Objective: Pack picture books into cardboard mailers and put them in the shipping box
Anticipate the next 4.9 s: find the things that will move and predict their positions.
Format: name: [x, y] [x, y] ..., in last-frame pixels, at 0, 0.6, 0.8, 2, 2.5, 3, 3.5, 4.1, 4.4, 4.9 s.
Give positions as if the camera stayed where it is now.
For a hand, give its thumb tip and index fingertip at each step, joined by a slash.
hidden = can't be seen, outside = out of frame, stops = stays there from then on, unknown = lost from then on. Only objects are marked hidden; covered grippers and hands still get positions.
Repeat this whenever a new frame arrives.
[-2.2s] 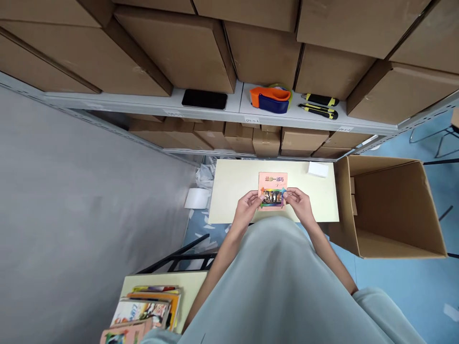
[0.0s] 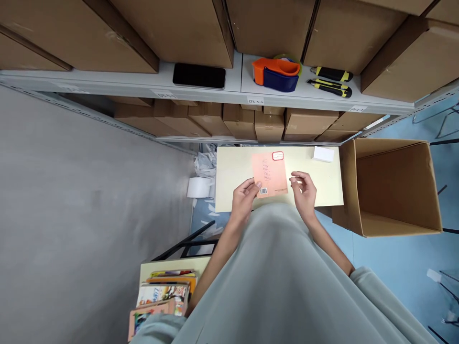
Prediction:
small pink picture book: [270, 175] [281, 179] [278, 183] [278, 173] [277, 170] [274, 174] [272, 172] [263, 186] [254, 179] [228, 164]
left hand: [262, 182]/[263, 179] [271, 187]/[265, 177] [269, 185]/[268, 184] [269, 181]/[267, 181] [276, 187]/[277, 178] [266, 179]/[265, 179] [270, 187]/[271, 181] [250, 185]/[251, 184] [236, 182]/[236, 179] [216, 171]/[218, 166]
right hand: [292, 177]/[289, 176] [290, 180]/[283, 177] [289, 181]/[280, 178] [286, 174]/[286, 166] [281, 177]/[278, 175] [284, 174]/[285, 168] [279, 178]/[273, 175] [274, 187]/[269, 185] [257, 181]/[256, 178] [230, 163]/[234, 162]

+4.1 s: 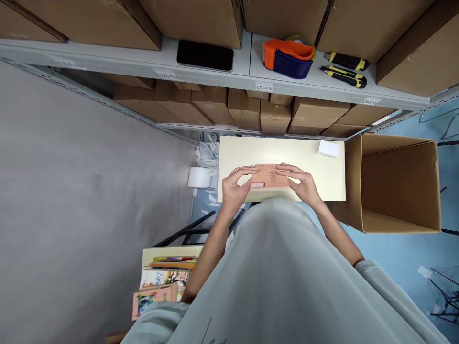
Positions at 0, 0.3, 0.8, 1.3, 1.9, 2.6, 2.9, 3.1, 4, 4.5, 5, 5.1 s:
small pink picture book: [269, 176] [259, 169] [231, 154] stops
white foam wrapping sheet: hidden hidden [240, 179] [240, 179] [244, 180] [258, 183] [277, 180] [280, 181] [269, 182] [265, 181] [272, 178] [272, 178]
left hand: [256, 174]/[256, 174] [242, 171]/[241, 168] [219, 160]/[221, 156] [213, 164]/[215, 161] [216, 181]/[218, 182] [225, 188]/[225, 189] [247, 184]/[247, 185] [257, 183]/[259, 184] [248, 184]/[245, 183] [245, 182]/[243, 181] [223, 157]/[222, 155] [222, 155]/[223, 154]
right hand: [281, 178]/[275, 175] [263, 171]/[261, 168] [233, 153]/[237, 152] [251, 159]/[250, 157] [273, 175]/[274, 177] [297, 180]/[299, 182] [320, 177]/[321, 181] [321, 178]/[321, 178] [277, 181]/[276, 182] [259, 180]/[260, 180] [231, 168]/[231, 162] [230, 167]/[231, 163]

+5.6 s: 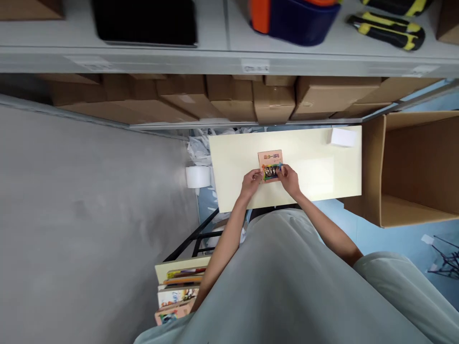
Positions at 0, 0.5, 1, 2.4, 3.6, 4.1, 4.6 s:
small pink picture book: [271, 166] [317, 174] [320, 173] [315, 171] [305, 176] [296, 177] [287, 176]
white foam wrapping sheet: [276, 169] [276, 169] [285, 176] [300, 171] [300, 175] [292, 174] [286, 176]
left hand: [262, 172]/[262, 172] [308, 181]/[309, 181] [306, 179]/[309, 179] [308, 174]/[306, 173] [294, 174]/[295, 172] [290, 179]/[289, 179] [279, 178]/[278, 178]
right hand: [277, 169]/[277, 166] [324, 177]/[322, 175] [327, 175]/[326, 175] [314, 182]/[311, 178] [307, 178]/[309, 175] [292, 182]/[292, 179] [296, 178]/[296, 176]

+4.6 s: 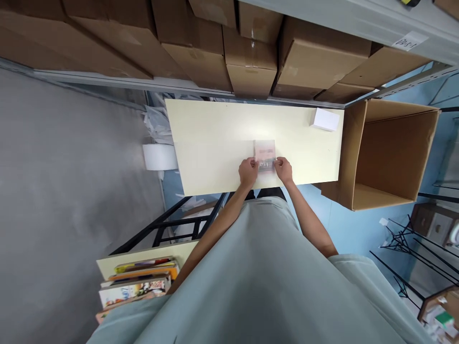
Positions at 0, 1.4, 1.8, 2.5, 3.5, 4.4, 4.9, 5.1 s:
small pink picture book: [265, 159] [243, 161] [244, 164] [284, 161] [286, 157] stops
white foam wrapping sheet: [265, 159] [243, 162] [243, 164] [283, 160] [286, 156] stops
slim black and yellow utility knife: hidden hidden hidden hidden outside [278, 155] [274, 153] [273, 154]
left hand: [257, 162]/[256, 161] [230, 166]/[232, 162] unknown
right hand: [276, 162]/[276, 160] [251, 164]/[254, 163] [250, 162]/[255, 163] [292, 159]/[292, 158] outside [280, 162]/[281, 150] [276, 161]/[276, 150] [278, 164]/[276, 152]

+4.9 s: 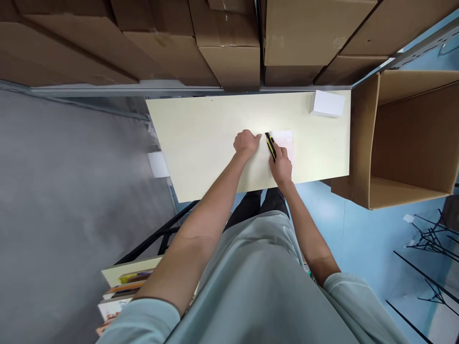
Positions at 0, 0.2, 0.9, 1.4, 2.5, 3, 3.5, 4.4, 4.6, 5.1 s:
small pink picture book: [285, 146] [285, 146] [285, 146] [285, 146] [285, 146] [285, 147] [283, 152] [286, 151] [261, 152] [214, 166]
white foam wrapping sheet: [284, 143] [284, 143] [284, 143] [284, 143] [284, 143] [285, 149] [283, 152] [286, 151] [261, 152] [213, 166]
slim black and yellow utility knife: [272, 148] [270, 150] [275, 177] [278, 194] outside outside stops
left hand: [259, 136]/[256, 143] [259, 136]/[256, 142] [259, 136]/[255, 141] [263, 138]/[260, 146] outside [276, 156]/[275, 147] [287, 166]/[280, 155] [271, 145]/[270, 142] [230, 149]/[241, 148] [180, 171]/[191, 169]
right hand: [274, 157]/[273, 144] [275, 160]/[273, 146] [280, 188]/[276, 174] [284, 204]/[278, 191] outside [323, 110]/[315, 107] unknown

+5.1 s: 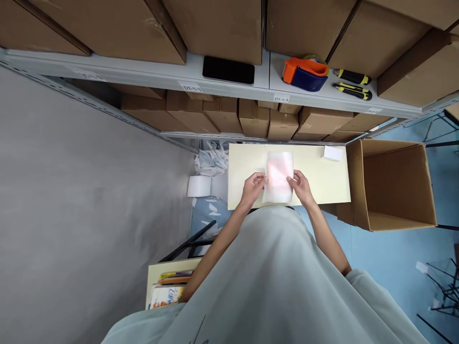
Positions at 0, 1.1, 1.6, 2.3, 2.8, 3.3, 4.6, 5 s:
small pink picture book: [278, 177] [286, 172] [287, 171] [264, 176] [237, 161] [240, 159] [244, 157] [244, 157]
white foam wrapping sheet: [278, 177] [286, 172] [288, 173] [264, 176] [237, 161] [240, 159] [244, 157] [244, 157]
left hand: [268, 176]/[265, 178] [290, 171]/[284, 171] [284, 174]/[279, 173] [255, 176]/[253, 174] [228, 167]/[229, 162] [231, 166]/[230, 160] outside outside
right hand: [287, 177]/[288, 173] [292, 176]/[293, 176] [299, 174]/[297, 174] [269, 173]/[272, 172] [244, 160]/[245, 161] [248, 158]/[249, 156] outside unknown

